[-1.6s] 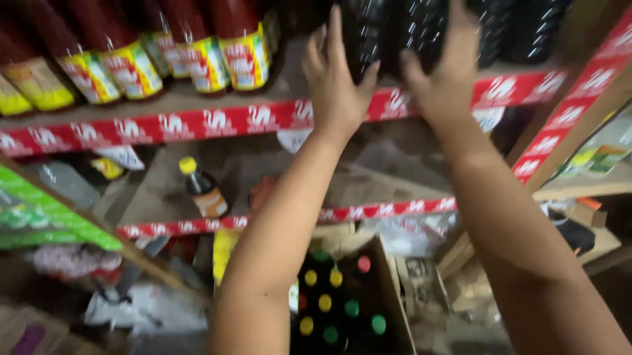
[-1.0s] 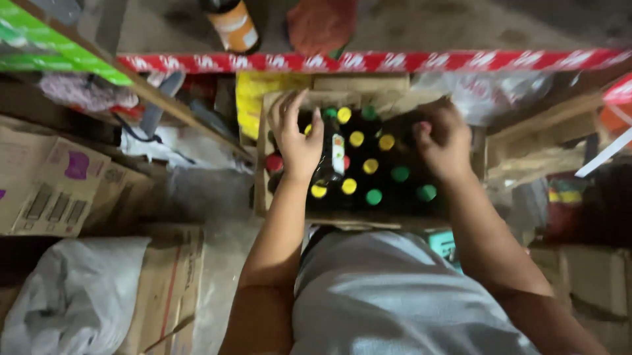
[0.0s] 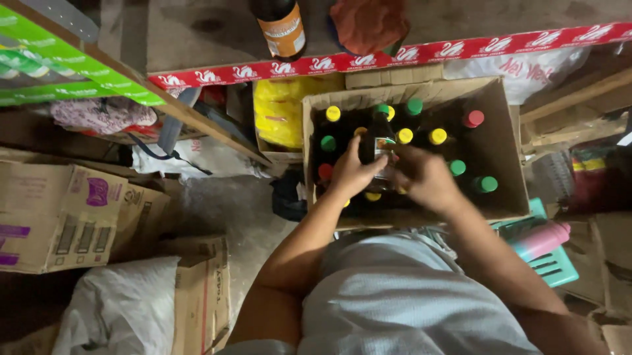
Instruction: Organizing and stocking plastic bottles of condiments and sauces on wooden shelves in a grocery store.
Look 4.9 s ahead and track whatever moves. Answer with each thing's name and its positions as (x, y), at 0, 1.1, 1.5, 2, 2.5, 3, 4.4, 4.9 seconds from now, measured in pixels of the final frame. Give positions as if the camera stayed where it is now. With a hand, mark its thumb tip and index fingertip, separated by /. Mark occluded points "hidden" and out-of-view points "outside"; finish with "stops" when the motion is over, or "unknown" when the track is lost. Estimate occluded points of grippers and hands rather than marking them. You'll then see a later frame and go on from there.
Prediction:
green-capped bottle with green label: (378, 146) (420, 163) (420, 163) (420, 163) (420, 163) (420, 163) (416, 139) (508, 141)
green and red cloth rag: (368, 25) (460, 126) (537, 148) (531, 150) (538, 148) (535, 143) (334, 124) (334, 131)
yellow-capped bottle with orange label: (280, 28) (280, 28) (299, 25) (485, 82) (504, 89) (480, 101) (473, 102) (473, 102)
left hand: (386, 160)/(361, 134) (312, 43)/(242, 17) (329, 43)/(286, 26) (494, 104)/(472, 62) (489, 115)/(494, 70) (489, 107)/(480, 68) (329, 132)/(304, 113) (378, 162)/(391, 148)
right hand: (389, 175)/(393, 142) (494, 110)/(494, 103) (566, 143)/(569, 139) (554, 139)/(556, 134) (552, 146)/(554, 141) (555, 131)/(555, 125) (402, 161)/(417, 112) (508, 152)/(531, 105)

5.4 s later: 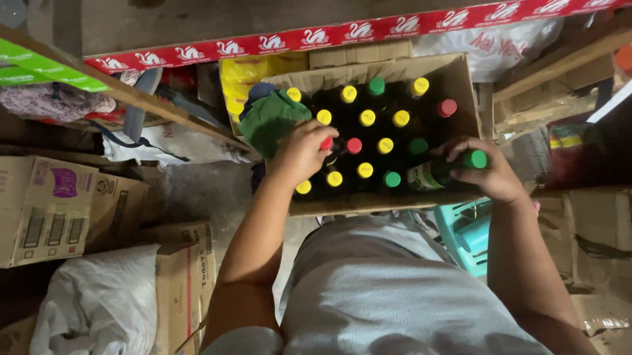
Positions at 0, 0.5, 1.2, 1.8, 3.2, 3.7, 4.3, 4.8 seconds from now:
green-capped bottle with green label: (439, 173) (436, 164) (430, 169) (428, 163) (428, 171) stops
red-capped bottle with white and yellow swan label: (327, 150) (345, 114) (324, 140) hidden hidden (324, 159) stops
red-capped bottle with yellow and red Glorious label: (354, 149) (354, 149) (354, 149) (354, 149) (382, 100) (382, 101) (375, 107) (382, 109)
large red-capped soy sauce bottle: (443, 113) (443, 113) (443, 113) (443, 113) (435, 108) (454, 100) (522, 100) (564, 112)
left hand: (326, 152)/(335, 136) (334, 68)/(327, 45) (325, 122)/(324, 108) (349, 156)/(355, 125) (397, 106)/(380, 71) (395, 124)/(377, 83) (390, 123)/(370, 92) (397, 126)/(380, 91)
right hand: (454, 177)/(452, 160) (446, 136)/(451, 120) (428, 127)/(435, 122) (436, 118)/(436, 110) (430, 110)/(437, 107) (455, 91)/(463, 68) (566, 54)/(539, 52) (512, 107)/(529, 73)

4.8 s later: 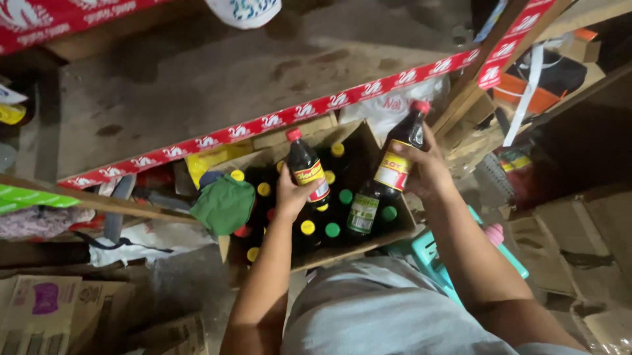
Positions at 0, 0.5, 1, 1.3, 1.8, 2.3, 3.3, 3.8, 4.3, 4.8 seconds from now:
red-capped bottle with yellow and red Glorious label: (307, 170) (349, 158) (422, 77) (449, 53) (459, 17) (469, 9) (473, 4) outside hidden hidden
large red-capped soy sauce bottle: (401, 153) (450, 18) (466, 6) stops
left hand: (323, 180)/(303, 155) (368, 173)/(333, 136) (443, 99)/(407, 52) (462, 71)/(433, 30) (456, 58)/(429, 25) (451, 41)/(435, 22) (448, 1)/(441, 3) (472, 31)/(465, 23) (386, 155)/(383, 143) (369, 198)/(351, 177)
right hand: (398, 147)/(406, 118) (420, 43)/outside (427, 123)/(440, 81) (432, 90)/(462, 52) (435, 54)/(477, 18) (455, 73)/(477, 40) (465, 72)/(479, 34) (464, 84)/(473, 44) (416, 163)/(409, 145) (374, 168)/(381, 147)

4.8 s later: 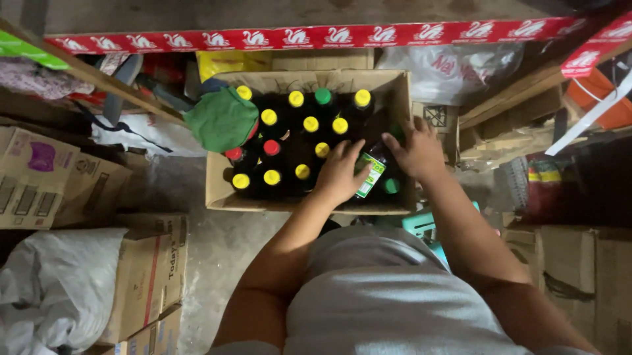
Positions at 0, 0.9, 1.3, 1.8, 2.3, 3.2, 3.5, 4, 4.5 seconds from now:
green-capped bottle with green label: (372, 170) (375, 117) (372, 146) hidden hidden hidden (385, 144) stops
yellow-capped bottle with orange label: (361, 103) (361, 103) (361, 103) (361, 95) (371, 100) (417, 123) (430, 131) (401, 119) outside
red-capped bottle with white and yellow swan label: (236, 158) (236, 158) (236, 158) (244, 144) (251, 152) (313, 142) (333, 142) (322, 132) (265, 2)
left hand: (370, 167)/(360, 139) (347, 174)/(340, 151) (299, 149)/(295, 133) (248, 144)/(251, 132) (251, 149)/(246, 136) (279, 69)/(266, 40) (336, 86)/(321, 52) (337, 102)/(327, 67) outside
right hand: (388, 136)/(404, 116) (394, 109)/(412, 88) (383, 136)/(374, 121) (357, 115)/(357, 74) (372, 99)/(380, 75) (454, 81)/(467, 51) (460, 90)/(472, 59) (407, 114)/(414, 75) outside

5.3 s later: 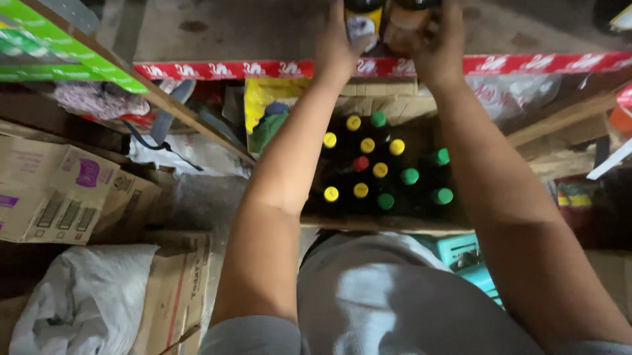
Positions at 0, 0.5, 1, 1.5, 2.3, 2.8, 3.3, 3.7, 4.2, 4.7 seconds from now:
green and red cloth rag: (269, 128) (269, 128) (269, 128) (269, 128) (269, 128) (269, 128) (269, 128) (269, 128) (288, 124) (270, 145)
red-capped bottle with white and yellow swan label: (362, 22) (365, 34) (365, 34) (365, 34) (365, 34) (354, 12) (250, 6) (250, 4) (239, 22) (239, 22)
red-capped bottle with white and yellow swan label: (360, 166) (366, 168) (360, 154) (428, 138) (476, 121) (461, 117) (322, 20) (292, 0) (292, 22) (292, 22)
left hand: (372, 40)/outside (357, 135)/(356, 125) (343, 155)/(334, 139) (428, 177)/(418, 146) (374, 80)/(348, 46) (370, 43)/(339, 11) (284, 37)/(263, 24) (287, 39)/(251, 17) (280, 144)/(284, 127) (289, 183)/(288, 161)
right hand: (406, 41)/outside (363, 178)/(361, 166) (358, 150)/(368, 142) (469, 80)/(464, 88) (445, 147)/(462, 119) (429, 144)/(447, 119) (325, 58)/(352, 24) (309, 42)/(333, 5) (393, 122)/(390, 105) (432, 148)/(437, 138)

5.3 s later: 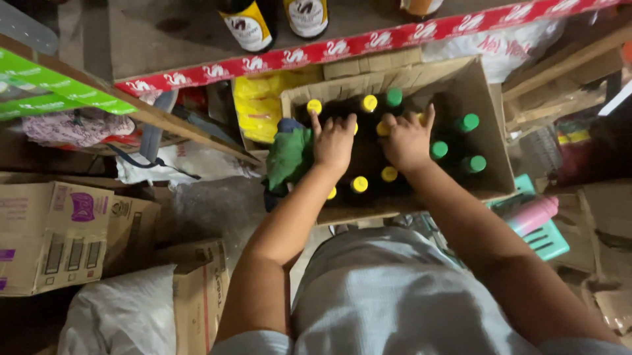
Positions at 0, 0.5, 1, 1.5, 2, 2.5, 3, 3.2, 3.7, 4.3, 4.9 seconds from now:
yellow-capped bottle with orange label: (421, 6) (421, 6) (421, 6) (421, 6) (421, 6) (421, 6) (421, 6) (421, 6) (421, 6) (384, 4) (404, 39)
red-capped bottle with white and yellow swan label: (307, 17) (307, 17) (307, 17) (307, 17) (307, 17) (307, 17) outside outside outside stops
yellow-capped bottle with orange label: (352, 129) (360, 129) (378, 107) (360, 4) outside (329, 53) (225, 79) (227, 51) (282, 23) (248, 60) (121, 40)
yellow-capped bottle with orange label: (385, 129) (408, 119) (430, 99) outside outside outside stops
left hand: (344, 131)/(349, 116) (366, 104)/(351, 78) (384, 82)/(371, 45) outside (382, 24)/outside (360, 62)/(316, 33) (256, 95)/(224, 67) (251, 81)/(232, 42) (301, 60)/(286, 12) (274, 90)/(249, 48) (162, 57)/(97, 26)
right hand: (383, 139)/(389, 122) (414, 93)/(420, 70) (438, 75)/(451, 35) outside (422, 2)/outside (395, 38)/outside (282, 31)/outside (310, 18)/outside outside (369, 28)/outside (386, 41)/(415, 8)

